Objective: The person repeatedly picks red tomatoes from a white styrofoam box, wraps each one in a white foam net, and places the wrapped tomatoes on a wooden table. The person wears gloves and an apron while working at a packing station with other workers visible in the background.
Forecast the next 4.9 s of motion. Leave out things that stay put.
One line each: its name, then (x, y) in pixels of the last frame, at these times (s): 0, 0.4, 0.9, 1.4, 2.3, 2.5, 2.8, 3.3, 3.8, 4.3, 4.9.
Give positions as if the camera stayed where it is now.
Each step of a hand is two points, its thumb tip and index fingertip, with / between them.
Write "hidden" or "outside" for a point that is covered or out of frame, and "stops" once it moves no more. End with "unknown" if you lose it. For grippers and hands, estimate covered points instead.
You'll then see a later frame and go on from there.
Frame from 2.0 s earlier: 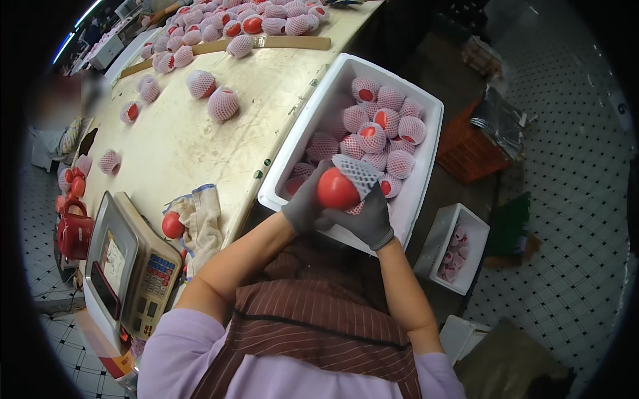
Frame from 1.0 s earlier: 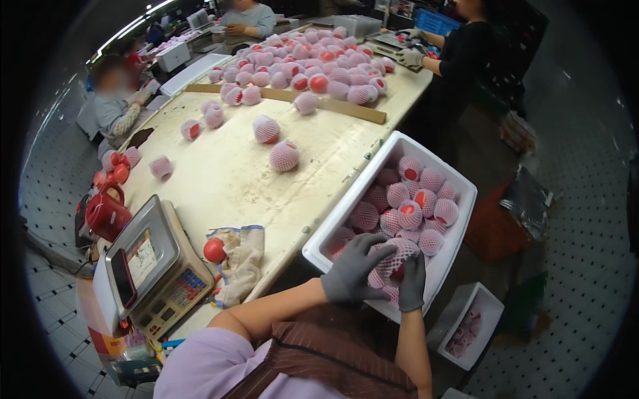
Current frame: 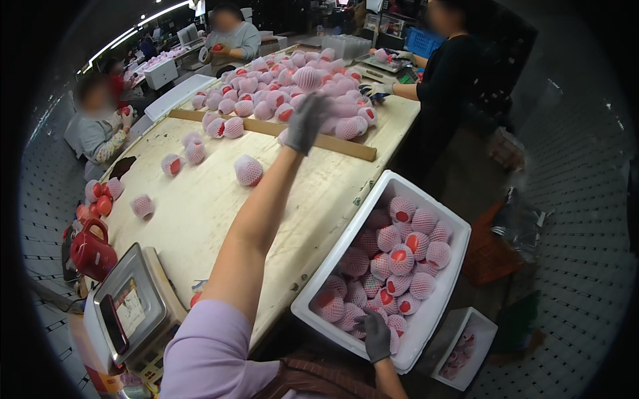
red tomato: (400, 258) (400, 258) (403, 259) (399, 278) (387, 320) (367, 296) (366, 309) (390, 327) (386, 319) stops
white foam net: (400, 260) (400, 260) (405, 261) (400, 280) (408, 313) (386, 310) (401, 320) (420, 300) (401, 306) stops
left hand: (311, 98)/(321, 92) (357, 258)/(359, 252) (399, 271)/(402, 244) (397, 272)/(402, 249) (386, 311)/(396, 289) (356, 279)/(375, 280) (372, 305)/(378, 297) (375, 309)/(394, 303) (366, 293)/(384, 320) (378, 305)/(385, 317) (377, 303)/(384, 322)
right hand: (370, 317)/(365, 310) (362, 319)/(360, 311) (381, 322)/(381, 318) (395, 317)/(397, 307) (409, 311)/(406, 305) (387, 314)/(389, 306) (428, 307)/(414, 298) (419, 309)/(418, 295) (386, 324)/(394, 297) (395, 302)/(394, 297) (393, 303)/(389, 297)

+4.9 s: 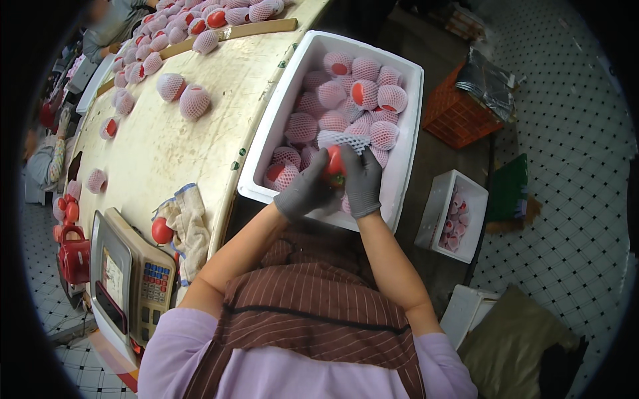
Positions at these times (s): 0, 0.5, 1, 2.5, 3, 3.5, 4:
red tomato: (336, 165) (328, 163) (346, 159) (333, 154) (311, 178) (334, 152) (330, 180)
white foam net: (345, 142) (369, 136) (357, 140) (325, 179) (325, 151) (326, 147) (327, 181)
left hand: (324, 152)/(346, 178) (309, 138)/(343, 156) (338, 173)/(325, 128) (316, 159)/(342, 156) (307, 146)/(325, 139) (298, 151)/(293, 143) (336, 197)/(336, 152)
right hand: (344, 148)/(342, 147) (370, 147)/(366, 129) (368, 151)/(354, 147) (359, 151)/(331, 140) (310, 204)/(315, 154) (333, 169)/(345, 132) (331, 167)/(331, 159)

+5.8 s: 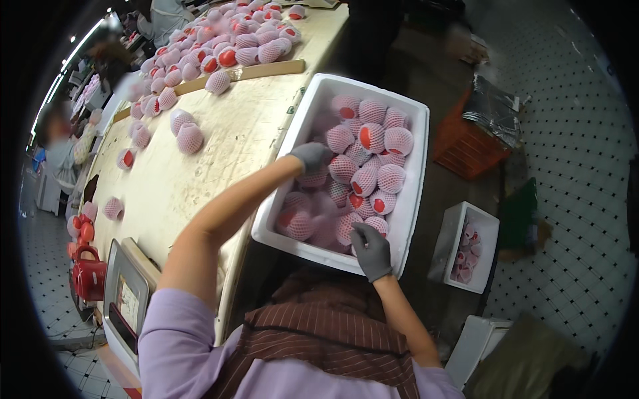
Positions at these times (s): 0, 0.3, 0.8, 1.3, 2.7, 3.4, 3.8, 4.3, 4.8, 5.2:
red tomato: (313, 175) (315, 175) (320, 177) (336, 216) (340, 233) (309, 213) (325, 223) (328, 219) (360, 211) (347, 217)
white foam net: (313, 175) (316, 175) (322, 177) (337, 201) (359, 204) (388, 191) (345, 206) (382, 198) (349, 236) (365, 223)
left hand: (321, 166)/(320, 158) (322, 182)/(320, 163) (321, 191)/(320, 159) (346, 235)/(326, 191) (343, 244)/(339, 191) (327, 213)/(330, 198) (333, 229)/(324, 200) (308, 198)/(336, 195) (335, 235)/(329, 191) (352, 241)/(351, 184)
right hand: (351, 234)/(353, 226) (346, 237)/(348, 232) (350, 233)/(352, 225) (358, 204)/(354, 189) (375, 196)/(365, 202) (414, 193)/(403, 172) (328, 228)/(337, 199) (366, 213)/(371, 193) (390, 202)/(358, 194) (374, 197)/(352, 197)

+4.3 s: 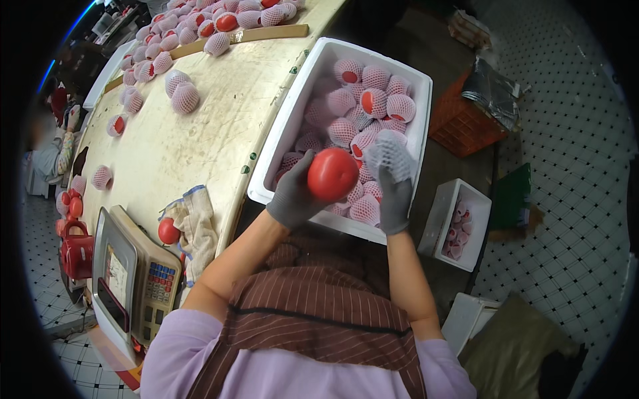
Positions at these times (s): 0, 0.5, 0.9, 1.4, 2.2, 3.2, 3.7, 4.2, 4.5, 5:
red tomato: (332, 175) (364, 169) (352, 174) (310, 165) (338, 177) (362, 171) (358, 155) (264, 51) hidden hidden
white foam net: (389, 156) (352, 195) (369, 182) (388, 168) (373, 156) (339, 180) (356, 150) (265, 51) hidden hidden
left hand: (313, 151)/(340, 152) (339, 191)/(335, 146) (356, 199)/(359, 138) (297, 139)/(326, 145) (324, 152)/(350, 163) (335, 167)/(351, 167) (343, 193)/(339, 161) (253, 38)/(271, 37) (275, 5)/(275, 10) (344, 110)/(337, 90)
right hand: (372, 170)/(376, 151) (396, 162)/(362, 153) (379, 156)/(355, 155) (406, 163)/(396, 156) (371, 163)/(366, 155) (393, 158)/(358, 153) (369, 164)/(375, 140) (363, 169)/(358, 159) (369, 172)/(364, 163) (366, 186)/(368, 178)

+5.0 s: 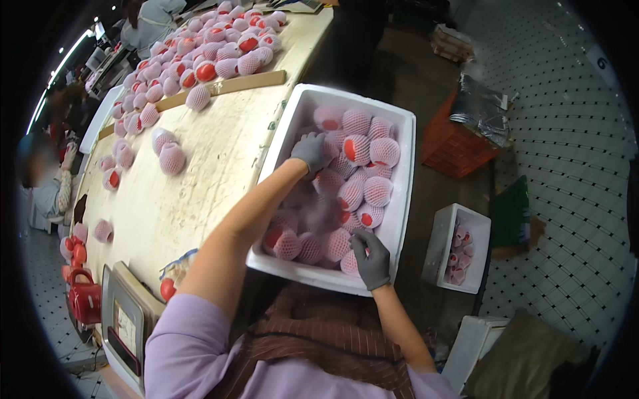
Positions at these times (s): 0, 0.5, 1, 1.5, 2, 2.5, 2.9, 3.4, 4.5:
red tomato: (330, 145) (325, 151) (329, 151) (352, 192) (329, 240) (313, 236) (333, 249) (334, 250) (346, 240)
white foam net: (330, 145) (327, 151) (331, 152) (359, 196) (344, 226) (362, 238) (343, 224) (357, 221) (324, 249)
left hand: (330, 159)/(322, 138) (326, 159)/(315, 143) (338, 153)/(315, 145) (352, 209)/(351, 170) (335, 250)/(326, 206) (314, 232)/(322, 217) (310, 223)/(339, 226) (346, 270)/(332, 224) (325, 240)/(339, 233)
right hand: (354, 240)/(356, 232) (353, 237)/(354, 230) (351, 239)/(352, 232) (356, 221)/(370, 202) (362, 223)/(356, 218) (408, 221)/(381, 213) (340, 242)/(341, 220) (361, 228)/(352, 223) (378, 222)/(344, 217)

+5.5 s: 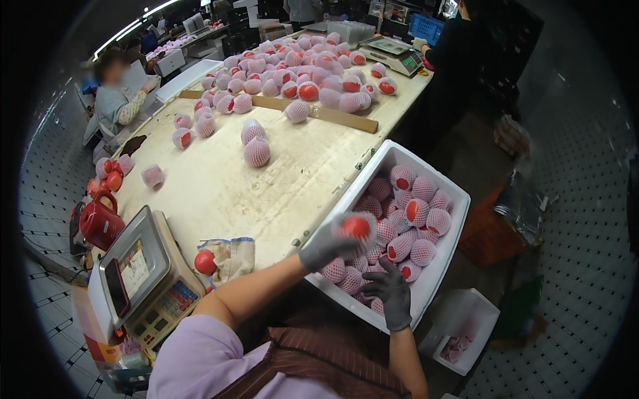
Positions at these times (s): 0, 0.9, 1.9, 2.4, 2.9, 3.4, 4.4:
red tomato: (384, 231) (384, 231) (388, 259) (382, 282) (371, 263) (373, 276) (391, 273)
white foam net: (384, 231) (384, 231) (389, 257) (399, 269) (395, 278) (415, 279) (371, 289)
left hand: (359, 239)/(363, 219) (376, 185)/(374, 185) (392, 247)/(394, 247) (381, 268)/(389, 262) (355, 249)/(382, 249) (370, 257)/(383, 260) (374, 271)/(388, 277)
right hand: (395, 274)/(380, 261) (408, 288)/(406, 282) (385, 281)/(416, 262) (417, 265)/(409, 270) (424, 272)/(412, 276) (450, 275)/(437, 262) (424, 270)/(387, 257)

